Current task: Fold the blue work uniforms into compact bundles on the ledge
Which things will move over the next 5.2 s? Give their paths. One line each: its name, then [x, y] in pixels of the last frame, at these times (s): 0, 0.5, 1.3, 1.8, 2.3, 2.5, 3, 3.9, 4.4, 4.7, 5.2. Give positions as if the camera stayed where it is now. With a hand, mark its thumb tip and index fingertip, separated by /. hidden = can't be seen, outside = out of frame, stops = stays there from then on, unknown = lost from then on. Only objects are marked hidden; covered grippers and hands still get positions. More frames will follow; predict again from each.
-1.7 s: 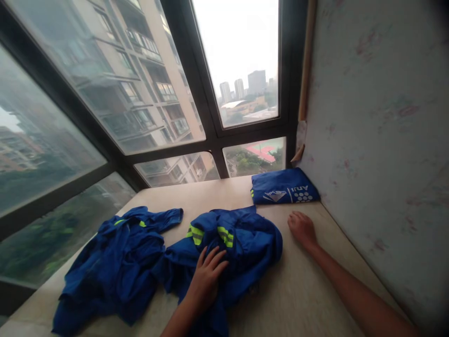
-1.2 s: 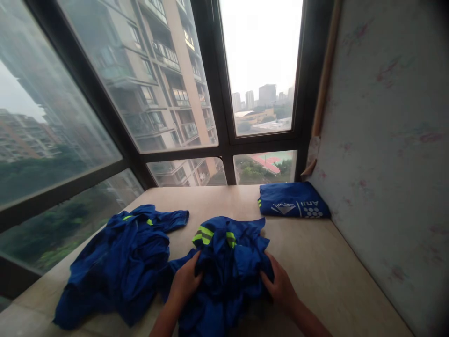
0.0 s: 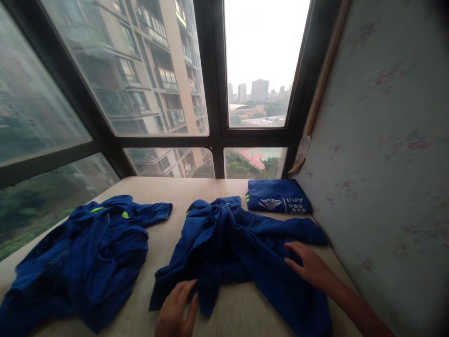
blue work jacket with reflective stripes: [235, 248] [229, 256] [231, 260] [227, 265] [229, 266] [229, 269] stops
left hand: [193, 297]/[195, 280] [219, 299]/[227, 289] [227, 315]/[235, 313] [238, 327]/[246, 319] [242, 335]/[242, 331] outside/[242, 333] outside [247, 334]/[240, 332] outside/[244, 335] outside/[242, 332] outside
right hand: [287, 259]/[283, 247] [262, 290]/[257, 290] [269, 334]/[262, 332] [260, 298]/[256, 297] [260, 316]/[255, 313] outside/[250, 330] [259, 332]/[253, 331] outside outside outside outside

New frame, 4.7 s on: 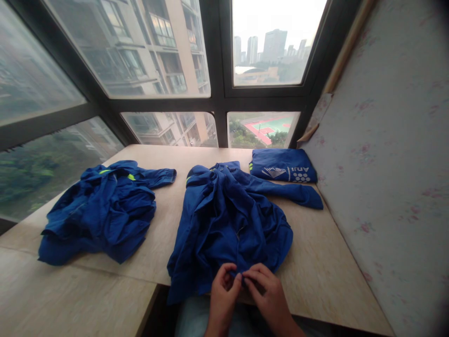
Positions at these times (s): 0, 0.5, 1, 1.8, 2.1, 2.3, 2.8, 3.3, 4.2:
blue work jacket with reflective stripes: [227, 225] [228, 226] [230, 243] [214, 234] [221, 235] [222, 233] [214, 235] [216, 243] [216, 243]
left hand: [243, 274]/[236, 269] [246, 283]/[244, 283] [207, 229]/[201, 217] [133, 232]/[138, 228] [206, 184]/[202, 185] [215, 193]/[211, 189] [192, 196]/[196, 188] [213, 206]/[212, 199] [224, 217]/[225, 209]
right hand: [247, 278]/[241, 278] [254, 278]/[245, 273] [247, 242]/[242, 243] [284, 201]/[281, 203] [272, 173]/[272, 176] [262, 176]/[264, 178] [236, 194]/[230, 192] [238, 210]/[234, 207] [232, 210]/[229, 208]

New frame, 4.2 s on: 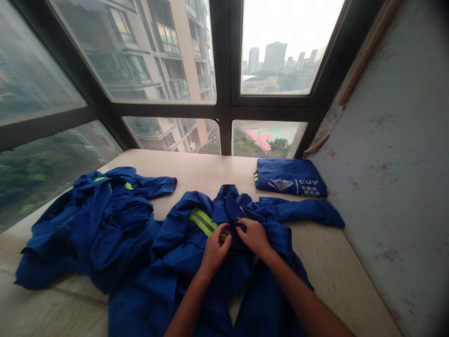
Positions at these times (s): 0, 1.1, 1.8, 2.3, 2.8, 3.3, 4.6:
left hand: [229, 236]/[231, 226] [219, 221]/[222, 219] [225, 228]/[223, 220] [226, 229]/[223, 224] [225, 224]/[223, 226] [227, 227]/[223, 225] [223, 208]/[219, 207]
right hand: [238, 228]/[235, 225] [236, 224]/[231, 221] [228, 226]/[223, 223] [230, 228]/[224, 224] [230, 236]/[221, 227] [232, 240]/[222, 227] [234, 189]/[234, 193]

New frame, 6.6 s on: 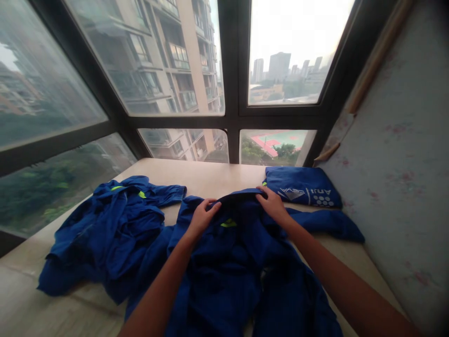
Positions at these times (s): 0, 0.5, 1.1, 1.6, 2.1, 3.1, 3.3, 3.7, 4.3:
blue work jacket with reflective stripes: [233, 267] [231, 269] [230, 275] [229, 272] [229, 272] [229, 267] [229, 268] [228, 267] [232, 256]
left hand: [220, 205]/[217, 204] [213, 199]/[211, 202] [207, 206]/[207, 203] [198, 212]/[200, 206] [203, 213]/[201, 217] [199, 192]/[200, 197] [200, 192]/[198, 191] [196, 203]/[197, 182] [210, 201]/[209, 202]
right hand: [257, 194]/[254, 190] [247, 194]/[247, 194] [250, 204]/[247, 205] [256, 204]/[255, 205] [254, 206]/[255, 209] [256, 194]/[255, 193] [259, 191]/[256, 187] [262, 203]/[258, 185] [253, 197]/[256, 194]

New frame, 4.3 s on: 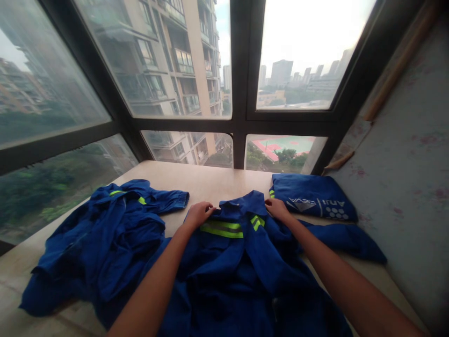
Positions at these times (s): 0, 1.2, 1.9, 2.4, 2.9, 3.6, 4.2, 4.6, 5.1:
blue work jacket with reflective stripes: [239, 273] [241, 311] outside [255, 239] [247, 249] [253, 262] [256, 260] stops
left hand: [215, 210]/[214, 210] [187, 260]/[191, 257] [153, 238]/[162, 230] outside/[116, 59] [217, 204]/[217, 196] [232, 283]/[233, 265] [235, 237]/[235, 233] [240, 235]/[241, 236] [239, 257]/[246, 247]
right hand: [261, 206]/[264, 204] [296, 270]/[284, 247] [357, 213]/[340, 205] outside/[381, 2] unknown

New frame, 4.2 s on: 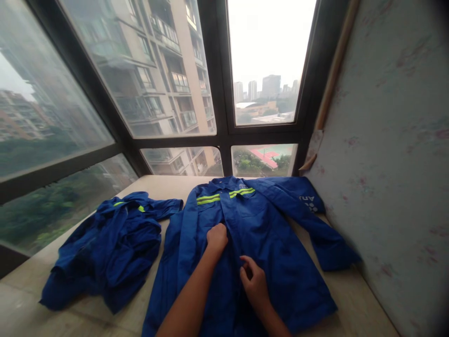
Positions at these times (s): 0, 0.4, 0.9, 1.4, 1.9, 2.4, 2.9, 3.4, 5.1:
blue work jacket with reflective stripes: [237, 251] [237, 251] [237, 251] [237, 256] [237, 256] [236, 262] [236, 261] [239, 262] hidden
left hand: [221, 235]/[222, 232] [225, 232]/[226, 234] [223, 250]/[230, 242] [226, 258]/[232, 242] [188, 306]/[181, 286] [167, 314]/[177, 281] outside/[238, 307] outside/[233, 323] unknown
right hand: [242, 267]/[238, 260] [239, 264]/[233, 254] [234, 276]/[228, 279] [236, 314]/[224, 287] [238, 321]/[227, 297] [241, 322]/[226, 297] [243, 315]/[233, 300] [245, 309]/[241, 292] unknown

